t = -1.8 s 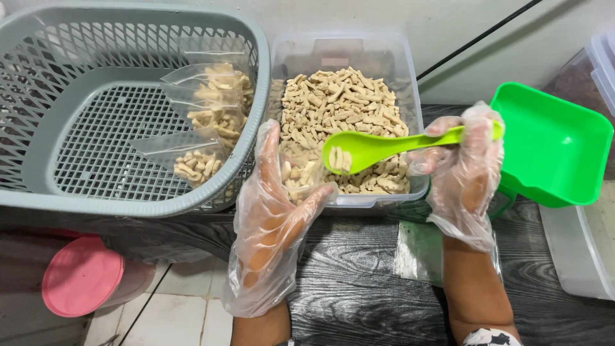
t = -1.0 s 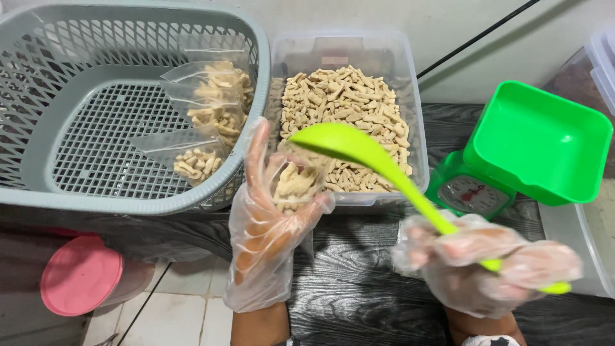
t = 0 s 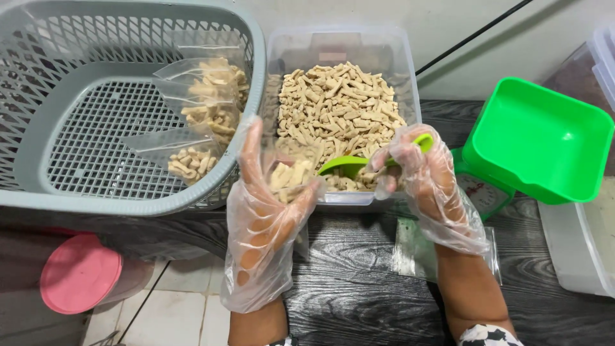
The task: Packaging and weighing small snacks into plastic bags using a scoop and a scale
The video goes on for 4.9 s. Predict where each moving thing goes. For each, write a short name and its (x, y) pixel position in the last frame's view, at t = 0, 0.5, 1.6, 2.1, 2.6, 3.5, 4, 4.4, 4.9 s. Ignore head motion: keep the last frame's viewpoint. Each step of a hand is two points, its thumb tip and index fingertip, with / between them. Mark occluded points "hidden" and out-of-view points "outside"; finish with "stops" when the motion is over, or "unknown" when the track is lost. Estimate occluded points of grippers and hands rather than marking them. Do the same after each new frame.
lime green plastic scoop: (370, 162) (389, 155) (406, 164) (364, 196) (416, 179) (369, 165) (387, 193) stops
clear plastic bag of snacks: (290, 177) (294, 175) (309, 177) (304, 177) (296, 175) (301, 181) (295, 193) (295, 198) (307, 191)
left hand: (321, 180)/(252, 121) (321, 173)/(267, 123) (336, 189)/(277, 123) (336, 185)/(267, 121) (332, 182)/(275, 124) (335, 186)/(286, 128) (334, 187)/(292, 138) (337, 184)/(298, 143) (343, 189)/(289, 140)
right hand: (393, 140)/(394, 164) (438, 118)/(432, 122) (493, 209)/(494, 183) (417, 290)/(389, 258) (494, 268)/(437, 236) (381, 150)/(386, 137) (298, 183)/(290, 172) (290, 197)/(290, 192) (325, 194)/(315, 172)

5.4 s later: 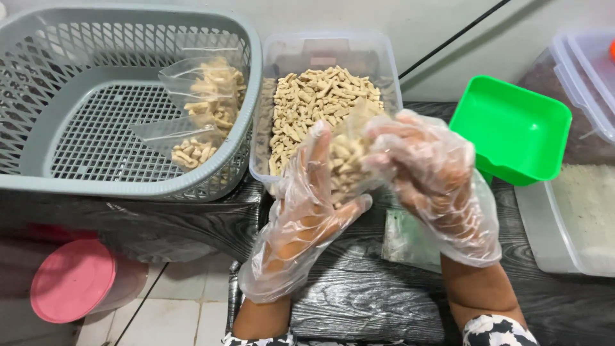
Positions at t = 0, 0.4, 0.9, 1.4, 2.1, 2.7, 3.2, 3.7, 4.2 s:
lime green plastic scoop: (369, 168) (369, 168) (369, 168) (369, 168) (369, 168) (358, 160) (312, 142) (353, 153) (357, 143)
clear plastic bag of snacks: (348, 161) (377, 180) (393, 198) (374, 209) (340, 219) (293, 223) stops
left hand: (369, 200)/(320, 132) (368, 198)/(340, 154) (331, 225)/(317, 205) (329, 231)/(327, 241) (367, 220)/(326, 188) (324, 228)/(269, 197) (318, 229)/(269, 201) (318, 229)/(272, 199) (318, 229)/(269, 195)
right hand: (373, 161)/(372, 155) (428, 166)/(422, 170) (442, 172)/(432, 179) (426, 199)/(420, 204) (353, 227)/(342, 213) (382, 157)/(393, 147) (336, 138)/(348, 147) (374, 149)/(370, 141) (380, 142)/(378, 133)

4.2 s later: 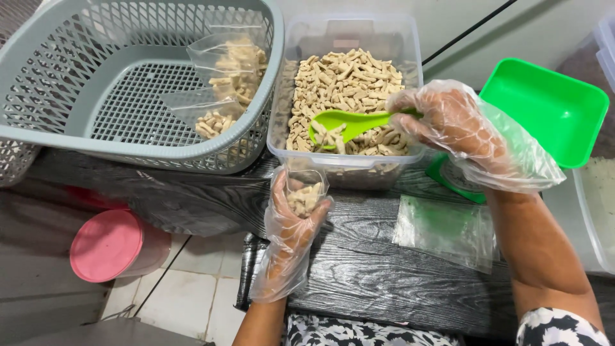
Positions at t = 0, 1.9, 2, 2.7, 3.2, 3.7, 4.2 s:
lime green plastic scoop: (373, 120) (346, 139) stops
clear plastic bag of snacks: (304, 196) (341, 201) (344, 205) (352, 213) (353, 212) (433, 155) (578, 76)
left hand: (328, 202)/(283, 167) (367, 209)/(325, 186) (365, 215)/(334, 190) (369, 239)/(363, 188) (378, 241)/(370, 196) (452, 194)/(446, 140) (597, 73)/(597, 48)
right hand: (396, 120)/(395, 111) (367, 180)/(361, 161) (359, 221)/(355, 187) (377, 224)/(367, 190) (385, 209)/(374, 193) (471, 167)/(471, 164) outside

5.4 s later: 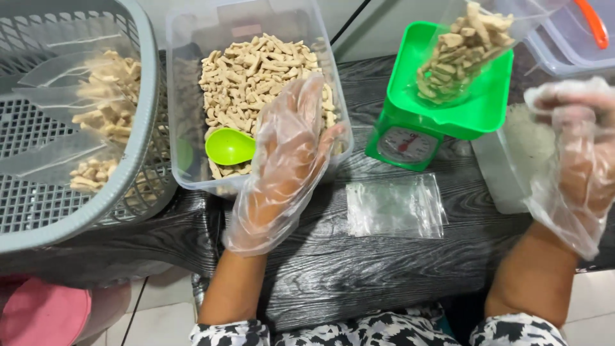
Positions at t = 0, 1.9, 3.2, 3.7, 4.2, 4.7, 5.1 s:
clear plastic bag of snacks: (465, 53) (475, 47) (307, 220) (308, 225) (307, 226) (331, 233) (330, 232)
left hand: (329, 111)/(316, 77) (340, 128)/(322, 91) (325, 237)/(309, 196) (329, 237)/(315, 202) (325, 237)/(313, 207) (334, 247)/(328, 213) (342, 248)/(333, 211)
right hand: (573, 104)/(563, 94) outside (328, 214)/(318, 213) (328, 217)/(318, 216) (328, 229)/(313, 222) (343, 229)/(322, 233) (328, 230)/(328, 211)

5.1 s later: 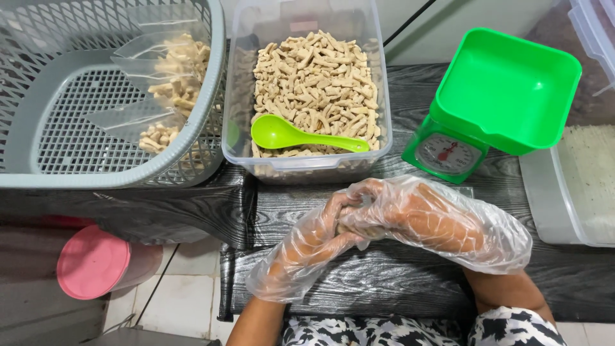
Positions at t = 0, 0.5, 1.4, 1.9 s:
clear plastic bag of snacks: (354, 224) (352, 222) (342, 220) (339, 227)
left hand: (363, 240)/(359, 203) (361, 241)/(354, 200) (357, 237)/(353, 207) (342, 222)/(339, 217)
right hand: (352, 219)/(354, 203) (363, 203)/(354, 206) (365, 227)/(350, 203) (359, 215)/(365, 219)

